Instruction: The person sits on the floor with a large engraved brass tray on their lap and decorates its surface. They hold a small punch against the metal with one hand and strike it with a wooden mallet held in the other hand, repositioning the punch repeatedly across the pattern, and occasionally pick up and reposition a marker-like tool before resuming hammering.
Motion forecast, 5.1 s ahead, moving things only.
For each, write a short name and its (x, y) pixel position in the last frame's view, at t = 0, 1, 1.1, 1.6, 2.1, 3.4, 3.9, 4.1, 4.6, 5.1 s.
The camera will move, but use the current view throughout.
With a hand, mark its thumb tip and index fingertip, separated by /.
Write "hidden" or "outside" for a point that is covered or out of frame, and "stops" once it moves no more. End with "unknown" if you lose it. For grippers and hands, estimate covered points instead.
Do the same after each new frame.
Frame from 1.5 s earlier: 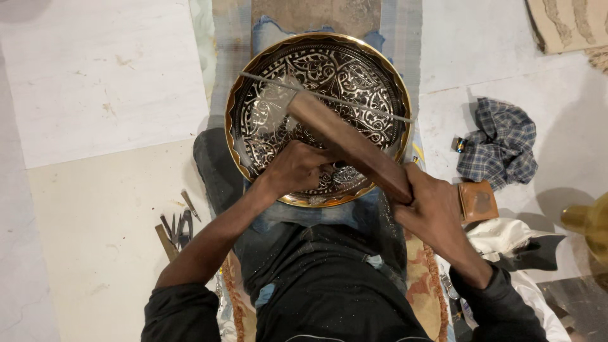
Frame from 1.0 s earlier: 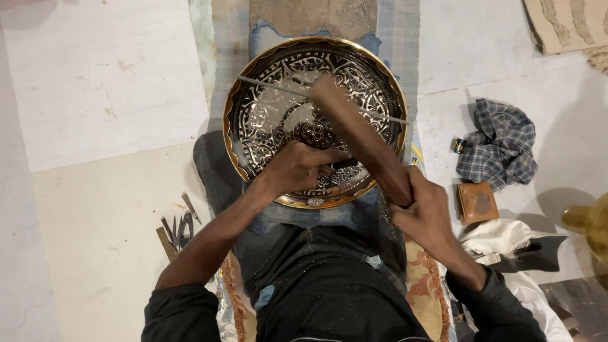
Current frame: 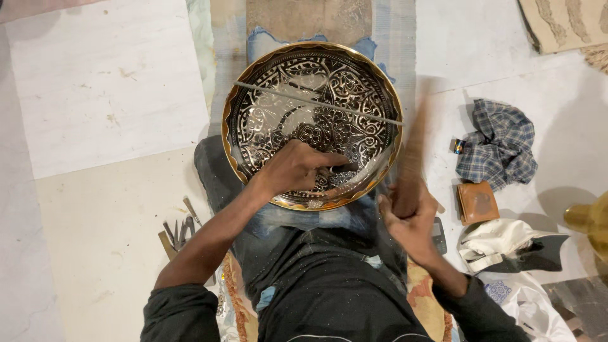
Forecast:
long wooden mallet stick: (414, 150) (409, 158) (423, 165) (395, 170) (377, 170) (494, 115) (468, 103) (460, 103) (423, 138) (375, 159)
small dark metal punch: (340, 167) (341, 170) (341, 170) (343, 173) (342, 172) (216, 172) (205, 183) (195, 213) (260, 174) (312, 176)
left hand: (314, 169)/(348, 161) (313, 170)/(350, 164) (312, 172)/(351, 162) (312, 172)/(353, 165) (314, 171)/(349, 165) (230, 168)/(216, 155) (218, 177)/(203, 170) (208, 202)/(194, 203) (272, 179)/(263, 165) (303, 184)/(315, 167)
right hand: (385, 198)/(395, 189) (382, 205)/(393, 195) (380, 212)/(394, 197) (375, 214)/(386, 200) (375, 214)/(390, 200) (415, 172)/(426, 156) (403, 163)/(419, 153) (400, 159)/(416, 148) (377, 191)/(389, 182) (386, 217)/(395, 199)

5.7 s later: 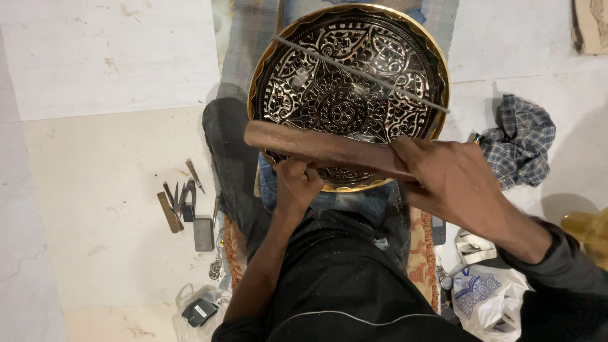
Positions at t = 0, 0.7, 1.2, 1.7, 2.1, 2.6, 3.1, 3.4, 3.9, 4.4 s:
long wooden mallet stick: (331, 150) (322, 130) (329, 115) (320, 138) (327, 103) (319, 117) (315, 127) (321, 110) (319, 113) (317, 124)
right hand: (409, 185)/(407, 160) (396, 182)/(390, 154) (396, 172)/(391, 146) (395, 178)/(398, 150) (391, 172)/(399, 148) (390, 173)/(399, 150) (391, 176)/(395, 151) (388, 172)/(394, 148) (385, 172)/(389, 148) (383, 177)/(386, 148)

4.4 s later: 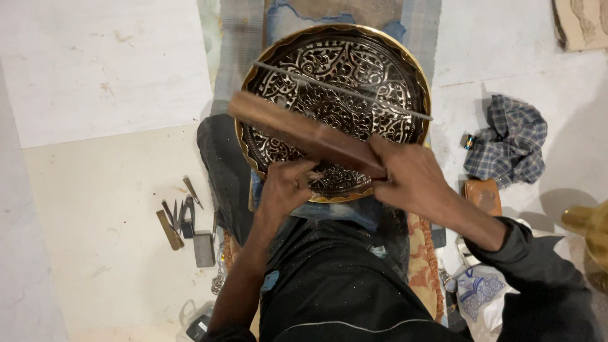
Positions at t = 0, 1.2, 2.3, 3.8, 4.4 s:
long wooden mallet stick: (309, 135) (350, 85) (487, 230) (445, 179) (339, 135)
small dark metal punch: hidden (326, 162) (214, 159) (333, 170) (331, 170)
left hand: (306, 182)/(318, 158) (302, 186)/(320, 158) (227, 157)/(210, 144) (321, 178)/(335, 162) (312, 179)/(329, 163)
right hand: (378, 183)/(378, 154) (373, 165)/(378, 141) (375, 206)/(397, 203) (371, 204)/(384, 200) (384, 200)/(382, 170)

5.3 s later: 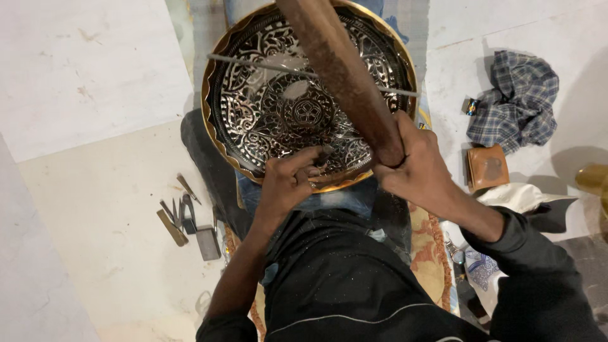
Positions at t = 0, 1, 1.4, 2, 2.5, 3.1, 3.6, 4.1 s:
long wooden mallet stick: (344, 74) (360, 93) (387, 80) (367, 75) (319, 114) (374, 86) (367, 123) (379, 154)
left hand: (303, 174)/(318, 155) (310, 170)/(328, 146) (305, 166)/(324, 145) (306, 180)/(323, 148) (308, 174)/(323, 148) (306, 174)/(324, 147) (305, 174)/(324, 149) (308, 162)/(324, 144)
right hand: (382, 171)/(389, 142) (355, 197)/(348, 162) (372, 163)/(383, 137) (383, 159)/(392, 135) (385, 176)/(390, 150) (384, 168)/(391, 144) (392, 192)/(400, 166) (360, 209)/(370, 203)

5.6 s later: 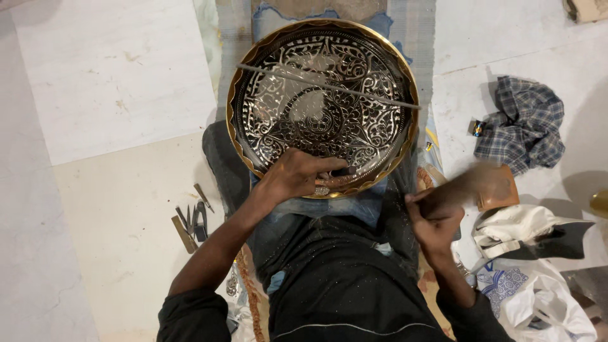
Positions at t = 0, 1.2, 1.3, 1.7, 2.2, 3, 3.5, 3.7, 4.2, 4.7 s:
long wooden mallet stick: (456, 190) (435, 212) (384, 181) (421, 212) (421, 218) (419, 178) (416, 207) (418, 211) (415, 208) (415, 178)
small dark metal punch: (338, 172) (341, 179) (342, 178) (344, 182) (342, 181) (180, 159) (220, 151) (222, 151) (220, 151) (213, 152)
left hand: (325, 178)/(344, 163) (329, 184)/(352, 173) (326, 182)/(352, 175) (329, 180)/(355, 179) (321, 175)/(351, 178) (202, 163)/(183, 143) (230, 149)/(223, 138) (232, 148)/(225, 137) (230, 148)/(223, 137) (224, 149)/(217, 140)
right hand: (410, 203)/(417, 202) (395, 205)/(407, 191) (394, 199)/(406, 196) (388, 205)/(400, 199) (389, 206)/(402, 200) (399, 185)/(401, 171) (413, 173)/(403, 169) (416, 169)/(405, 166) (412, 169)/(401, 164) (397, 174)/(395, 168)

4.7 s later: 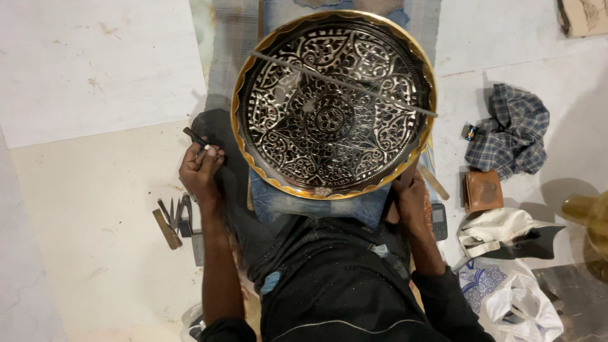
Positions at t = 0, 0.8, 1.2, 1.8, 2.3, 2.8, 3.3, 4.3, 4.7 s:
long wooden mallet stick: (407, 178) (461, 178) (462, 176) (472, 192) (450, 196) (403, 177) (449, 151) (419, 169) (334, 153)
small dark metal punch: (201, 143) (348, 147) (350, 160) (347, 156) (349, 159) (342, 159) (193, 178) (328, 171) hidden
left hand: (213, 139)/(205, 129) (329, 155)/(357, 138) (347, 174)/(357, 153) (330, 158)/(360, 149) (329, 161)/(361, 152) (316, 149)/(354, 147) (209, 174)/(193, 165) (314, 182)/(332, 159) (313, 184)/(329, 175)
right hand: (389, 173)/(387, 166) (405, 206)/(409, 204) (413, 204)/(421, 206) (417, 195)/(421, 194) (411, 202)/(423, 196) (411, 210)/(419, 205) (389, 185)/(399, 180) (393, 222)/(404, 211) (396, 209)/(392, 173)

